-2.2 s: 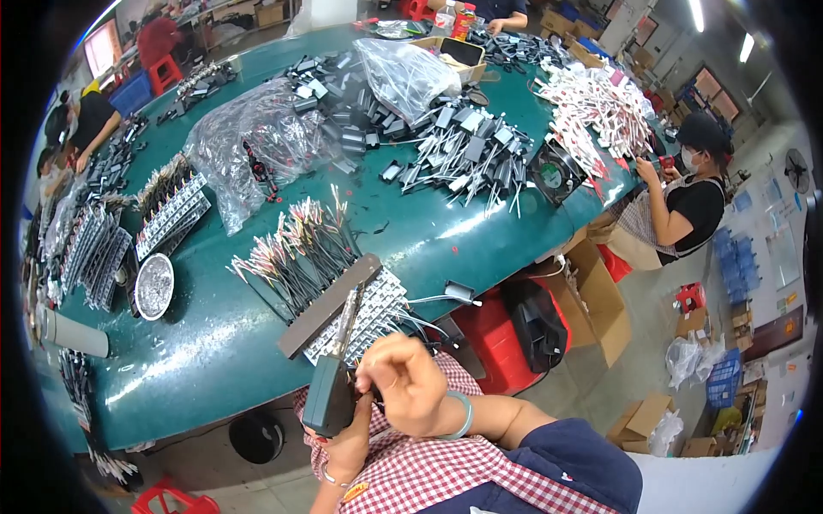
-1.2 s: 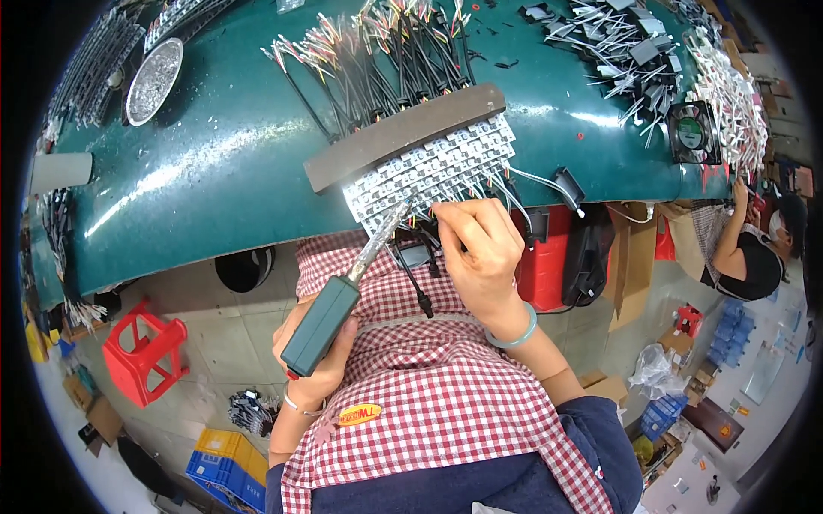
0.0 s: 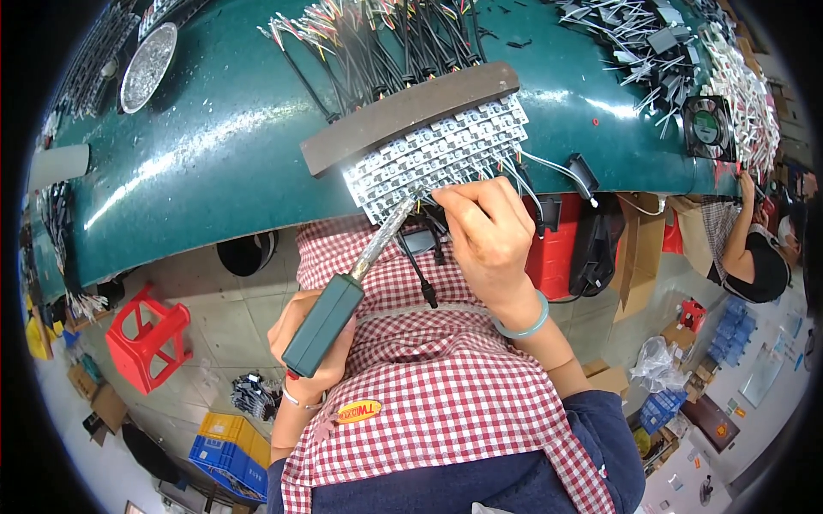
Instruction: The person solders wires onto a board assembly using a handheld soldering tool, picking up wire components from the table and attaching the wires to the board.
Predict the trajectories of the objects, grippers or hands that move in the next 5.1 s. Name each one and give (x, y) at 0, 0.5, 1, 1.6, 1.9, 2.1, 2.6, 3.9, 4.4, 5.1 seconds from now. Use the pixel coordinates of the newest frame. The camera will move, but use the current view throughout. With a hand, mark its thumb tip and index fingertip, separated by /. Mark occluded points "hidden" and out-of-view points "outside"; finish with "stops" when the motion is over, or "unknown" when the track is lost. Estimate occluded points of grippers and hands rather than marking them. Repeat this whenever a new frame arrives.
green soldering gun: (334, 305) (336, 302) (323, 315) (333, 309) (339, 304) (342, 302) (327, 318) (294, 304) (297, 315) (322, 319)
left hand: (348, 314)/(337, 301) (349, 315)/(341, 302) (339, 318)/(330, 307) (349, 316)/(336, 297) (351, 312)/(341, 295) (351, 311)/(341, 300) (344, 319)/(335, 308) (322, 307)/(310, 290) (323, 318)/(308, 303) (335, 329)/(326, 315)

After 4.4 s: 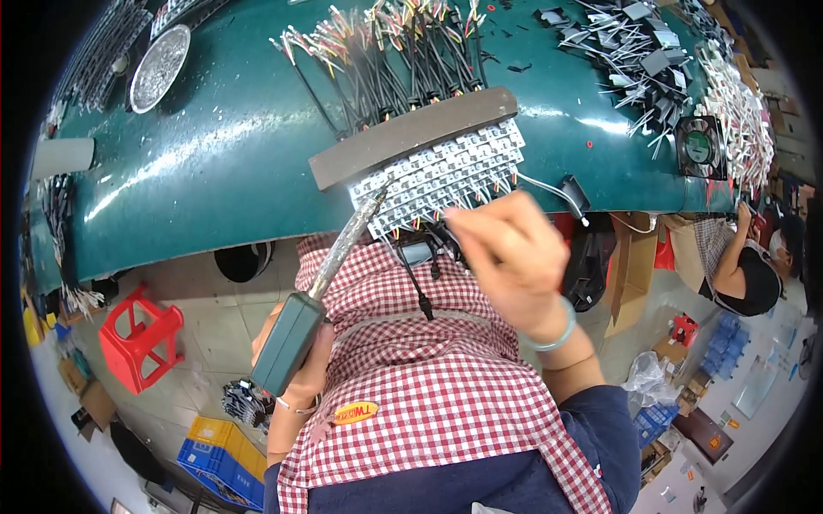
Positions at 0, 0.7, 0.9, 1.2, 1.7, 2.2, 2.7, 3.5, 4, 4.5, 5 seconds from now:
green soldering gun: (297, 323) (322, 327) (325, 325) (328, 323) (315, 332) (320, 330) (328, 325) (315, 329) (287, 304) hidden hidden
left hand: (322, 327)/(308, 311) (334, 337)/(326, 324) (336, 335)/(329, 323) (337, 335)/(328, 323) (330, 337)/(322, 326) (338, 336)/(323, 319) (339, 333)/(330, 320) (333, 334)/(323, 322) (309, 317)/(286, 301) unknown
right hand: (464, 229)/(453, 211) (426, 232)/(420, 221) (424, 231)/(419, 220) (423, 230)/(418, 219) (424, 229)/(419, 220) (426, 225)/(425, 217) (427, 224)/(425, 216) (430, 219)/(428, 214) (623, 149)/(625, 148) (643, 85)/(660, 64) (656, 73)/(660, 70)

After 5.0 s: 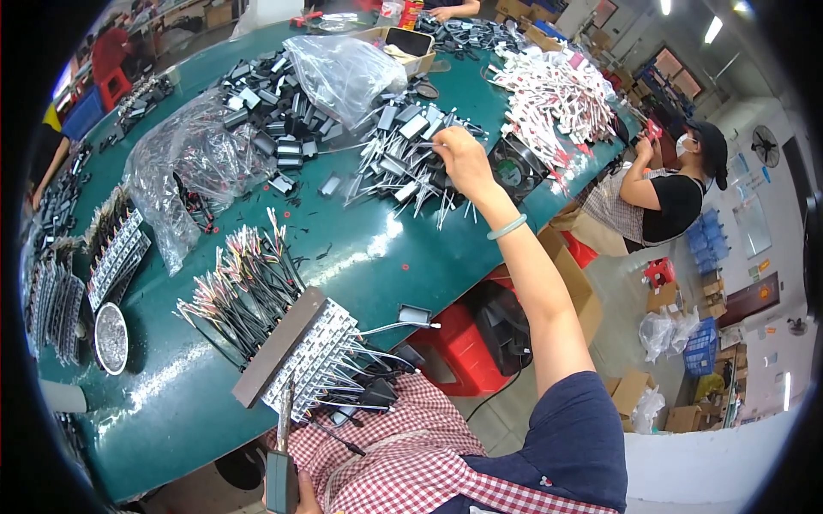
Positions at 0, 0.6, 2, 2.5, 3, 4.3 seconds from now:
green soldering gun: hidden hidden (307, 492) (268, 491) (261, 493) (269, 485)
dark grey component with white wires: (433, 144) (387, 306) (342, 399) (323, 411) stops
right hand: (437, 149)/(437, 144) (385, 309)/(380, 307) (323, 405)/(327, 402) (312, 415)/(314, 410) stops

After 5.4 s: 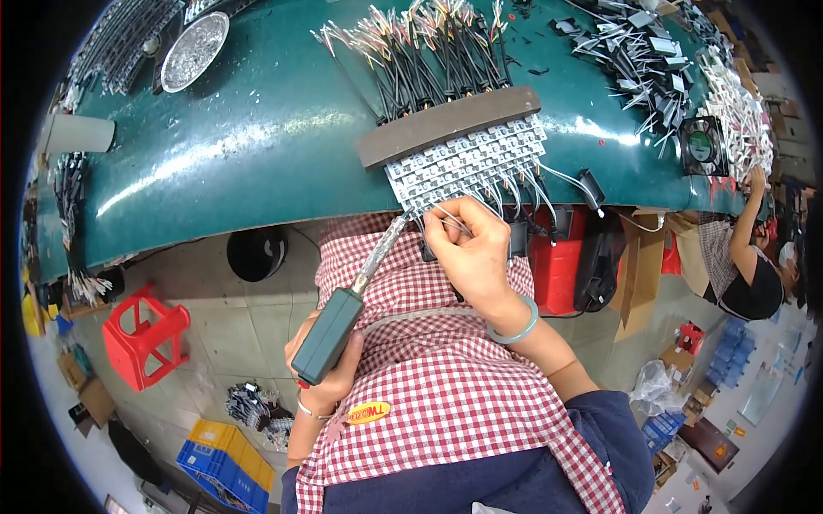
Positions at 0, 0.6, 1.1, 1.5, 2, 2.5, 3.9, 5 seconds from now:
green soldering gun: (337, 316) (340, 317) (341, 314) (338, 316) (333, 318) (339, 315) (138, 185) (227, 280)
dark grey component with white wires: (455, 224) (456, 225) (456, 225) (457, 222) (456, 224) (456, 224) (423, 214) (417, 219)
left hand: (355, 337)/(343, 322) (356, 337)/(346, 320) (356, 334)/(347, 321) (353, 333)/(343, 319) (349, 335)/(339, 322) (353, 330)/(344, 318) (167, 193)/(155, 202) (270, 283)/(251, 264)
right hand: (430, 220)/(436, 220) (429, 222)/(436, 219) (429, 221)/(435, 220) (429, 220)/(435, 219) (428, 221)/(434, 220) (428, 219)/(434, 219) (412, 210)/(415, 206) (419, 208)/(418, 194)

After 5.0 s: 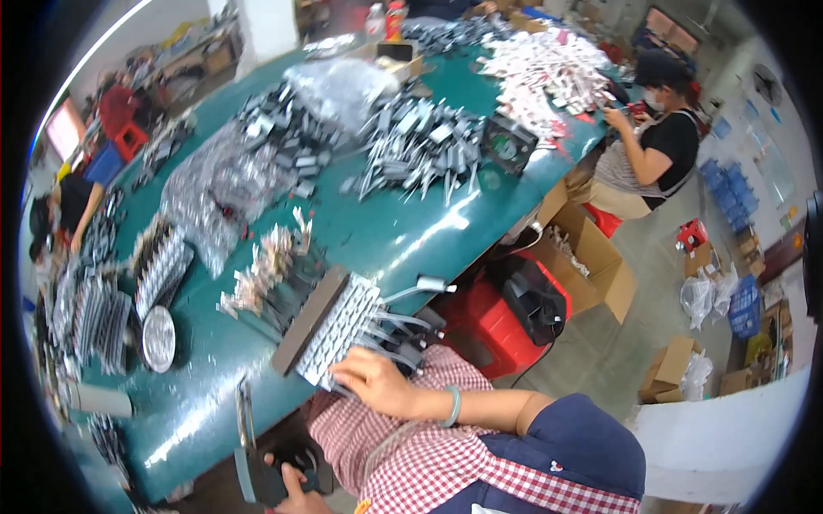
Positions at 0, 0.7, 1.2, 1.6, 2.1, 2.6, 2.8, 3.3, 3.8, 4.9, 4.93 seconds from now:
green soldering gun: (252, 468) (332, 454) (331, 465) (337, 467) (336, 462) (335, 466) (331, 480) (334, 470) (336, 462) (330, 475) (330, 476)
dark grey component with white wires: (342, 382) (378, 369) (372, 370) (372, 372) (370, 374) (369, 374) (370, 374) stops
left hand: (281, 461)/(264, 454) (355, 466)/(337, 460) (352, 471)/(335, 465) (356, 474)/(342, 469) (351, 469)/(338, 463) (348, 470)/(337, 467) (350, 481)/(338, 476) (350, 475)/(336, 468) (348, 470)/(337, 465) (347, 477)/(334, 471) (347, 478)/(334, 472)
right hand: (339, 374)/(333, 366) (355, 373)/(354, 370) (350, 374)/(350, 371) (350, 374)/(351, 371) (350, 375)/(351, 373) (350, 376)/(351, 372) (350, 374)/(349, 372) (350, 373)/(350, 371) (349, 374)/(351, 371) (353, 379)/(350, 372) (356, 380)/(351, 371)

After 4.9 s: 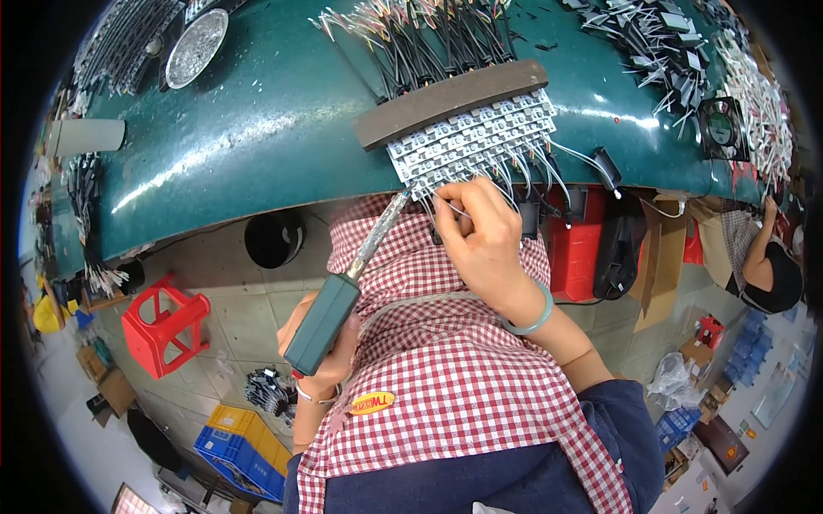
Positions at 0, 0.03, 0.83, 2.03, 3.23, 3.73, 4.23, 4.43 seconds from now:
green soldering gun: (331, 305) (330, 305) (144, 257) (182, 180) (191, 195) (213, 170) (289, 131) (389, 87)
dark grey component with white wires: (460, 215) (461, 215) (468, 245) stops
single black connector cable: hidden hidden hidden hidden hidden (490, 14) (513, 47) (500, 103)
left hand: (350, 316)/(339, 302) (349, 317)/(338, 303) (175, 233)/(144, 225) (217, 182)/(192, 178) (229, 198)/(198, 190) (258, 182)/(219, 163) (347, 161)/(298, 114) (439, 133)/(407, 82)
right hand: (439, 204)/(444, 195) (441, 208)/(444, 194) (526, 238)/(526, 209) outside outside (520, 42)/(506, 23) (526, 58)/(513, 38) (518, 110)/(500, 87)

